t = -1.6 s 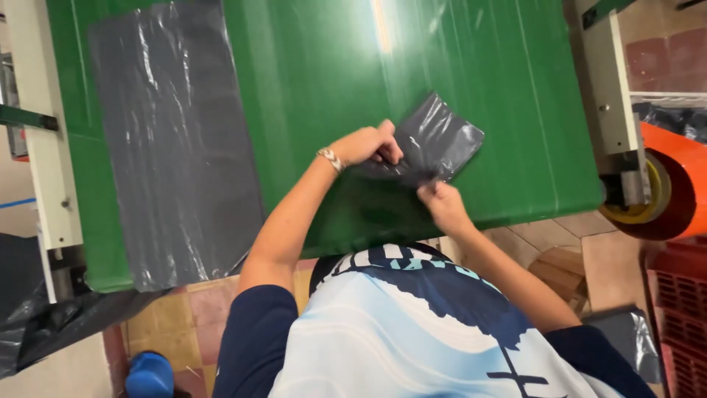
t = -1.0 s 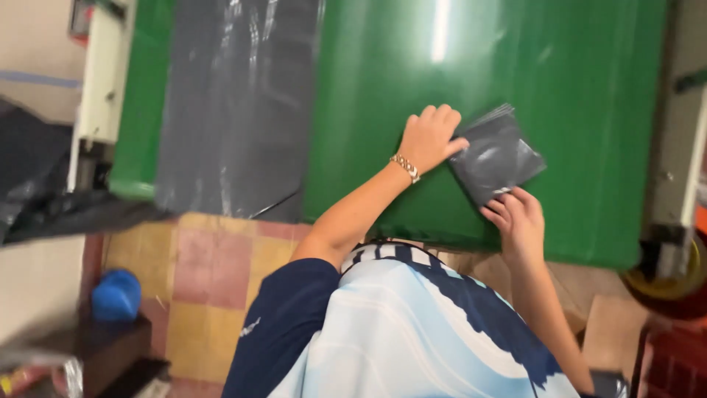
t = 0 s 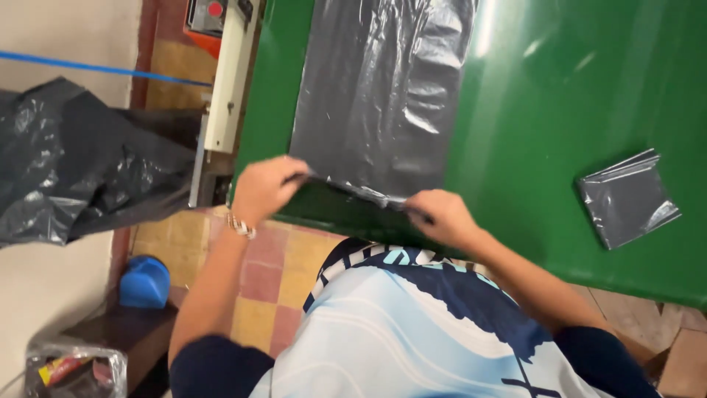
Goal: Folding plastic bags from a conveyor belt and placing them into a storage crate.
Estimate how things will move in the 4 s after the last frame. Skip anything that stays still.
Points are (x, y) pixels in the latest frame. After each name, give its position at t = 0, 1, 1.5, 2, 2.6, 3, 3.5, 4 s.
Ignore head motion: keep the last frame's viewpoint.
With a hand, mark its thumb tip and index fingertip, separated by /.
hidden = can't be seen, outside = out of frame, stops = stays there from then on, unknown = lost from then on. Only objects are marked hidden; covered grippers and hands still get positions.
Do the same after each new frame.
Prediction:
black plastic bag: (381, 105) (405, 27) (393, 38) (391, 52) (386, 57) (400, 97) (398, 106) (424, 125)
left hand: (301, 180)/(308, 172) outside outside (350, 30)/outside (341, 95)/(332, 47) (364, 157)/(353, 151) (367, 92)/(355, 100) (418, 105)/(414, 101)
right hand: (409, 214)/(404, 205) outside (455, 6)/(464, 2) (416, 77)/(424, 61) (428, 67)/(464, 25) (359, 160)/(355, 142) (416, 123)/(411, 121) (443, 157)/(459, 143)

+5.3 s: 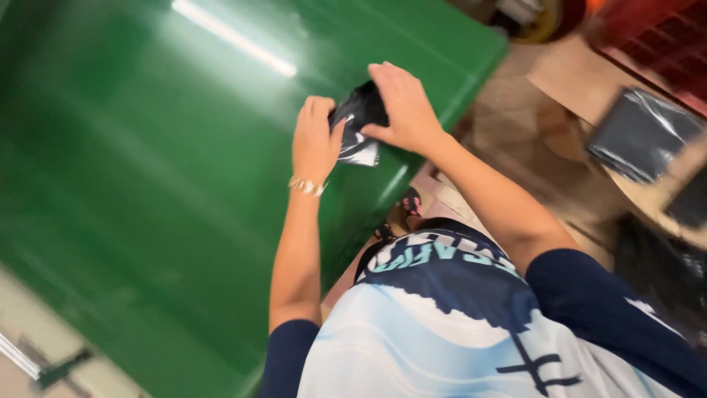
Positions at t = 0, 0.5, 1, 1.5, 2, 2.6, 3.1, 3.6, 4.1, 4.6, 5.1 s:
black plastic bag: (359, 124) (513, 168) (658, 147) (602, 139) (603, 126) (604, 132) hidden hidden hidden hidden hidden
left hand: (342, 120)/(334, 113) (507, 148)/(502, 106) (606, 154)/(597, 158) (565, 149)/(554, 148) (560, 145)/(541, 148) (548, 154)/(539, 158) (437, 229)/(436, 233) (319, 269)/(321, 271) (291, 291)/(295, 292) (295, 250)/(297, 254) (305, 229)/(302, 233)
right hand: (360, 130)/(371, 69) (531, 168)/(541, 165) (677, 152)/(696, 139) (613, 155)/(620, 138) (564, 132)/(584, 96) (560, 136)/(583, 100) (570, 120)/(583, 103) (336, 197)/(332, 196) (312, 201)/(310, 197) (311, 158)/(309, 154) (318, 144)/(317, 141)

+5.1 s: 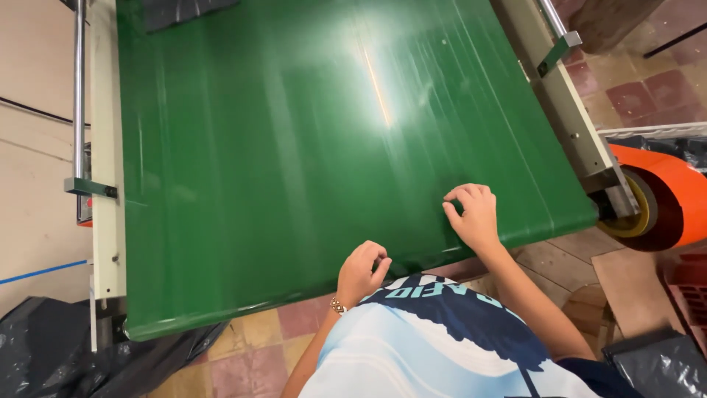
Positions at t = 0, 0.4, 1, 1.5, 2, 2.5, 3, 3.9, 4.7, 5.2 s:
black plastic bag: hidden (376, 36) (410, 135) (412, 157) (416, 155) (412, 138) (407, 134) (404, 134) (408, 153) (411, 153)
left hand: (390, 258)/(384, 260) (399, 265)/(390, 259) (427, 175)/(415, 150) (454, 195)/(443, 160) (407, 256)/(410, 243) (356, 190)/(368, 181) (352, 108)/(341, 105) (334, 115)/(377, 119) (408, 168)/(396, 136) (373, 192)/(368, 196)
right hand: (446, 204)/(448, 201) (455, 187)/(461, 173) (479, 201)/(513, 184) (490, 229)/(511, 225) (510, 202)/(520, 170) (516, 187)/(494, 164) (449, 101)/(465, 99) (438, 113)/(442, 107) (391, 163)/(398, 131) (390, 203)/(383, 167)

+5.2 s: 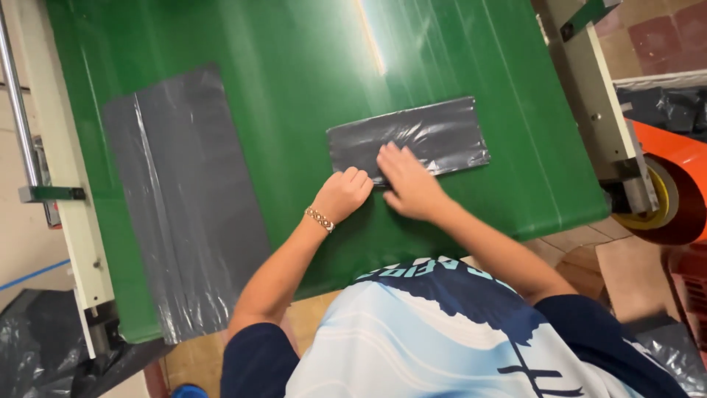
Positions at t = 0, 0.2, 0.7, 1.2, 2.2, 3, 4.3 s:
black plastic bag: (409, 142) (420, 159) (427, 151) stops
black plastic bag: (188, 201) (188, 201) (188, 201) (203, 232) (164, 202) (207, 141) (196, 169)
left hand: (367, 185)/(362, 188) (407, 208)/(393, 208) (394, 146)/(377, 153) (305, 301)/(277, 266) (160, 321)/(153, 307) (110, 168)/(133, 166) (69, 169)/(124, 160)
right hand: (386, 196)/(377, 158) (397, 222)/(387, 212) (455, 174)/(446, 165) (329, 284)/(301, 268) (232, 301)/(237, 286) (193, 87)/(192, 85) (202, 167)/(184, 170)

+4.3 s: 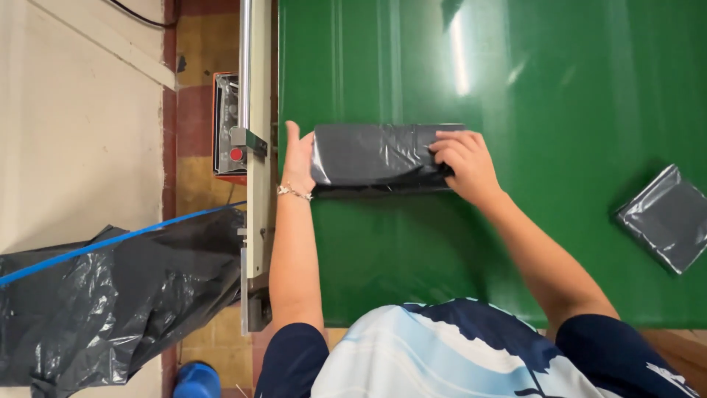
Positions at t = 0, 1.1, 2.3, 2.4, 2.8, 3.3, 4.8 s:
black plastic bag: (384, 158) (388, 161) (421, 207) (443, 216) (657, 239) (670, 224) outside
left hand: (285, 124)/(326, 129) (345, 195)/(342, 191) (407, 199)/(399, 195) (437, 212)/(429, 212) (644, 217)/(616, 205) (658, 198)/(639, 181) outside
right hand: (445, 164)/(439, 163) (393, 180)/(395, 144) (434, 225)/(435, 216) (453, 232)/(460, 214) (694, 262)/outside (699, 237)/outside outside

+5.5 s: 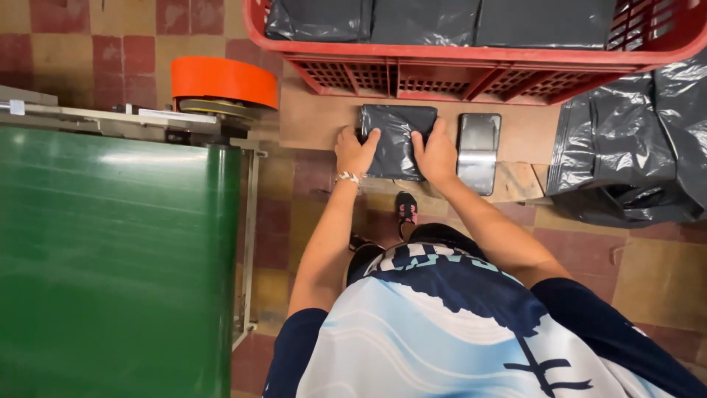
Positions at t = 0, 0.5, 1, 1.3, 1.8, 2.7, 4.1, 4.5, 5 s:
stack of folded black bags: (397, 142) (398, 151) (413, 144) outside (418, 2) hidden hidden hidden hidden
black plastic bag: (397, 142) (399, 151) (412, 148) outside (419, 0) hidden hidden hidden hidden
black plastic bag: hidden hidden hidden hidden hidden outside (70, 324) (79, 271) (98, 253)
left hand: (378, 132)/(354, 131) (387, 143)/(373, 140) (380, 142)/(365, 123) outside outside (230, 349)/(231, 347) (192, 346)/(186, 344) outside/(10, 346) (48, 311)/(52, 317)
right hand: (413, 132)/(431, 125) (415, 135)/(432, 125) (447, 136)/(462, 111) outside outside (208, 273)/(204, 266) (174, 251)/(152, 234) (2, 220)/(31, 226) (42, 208)/(42, 196)

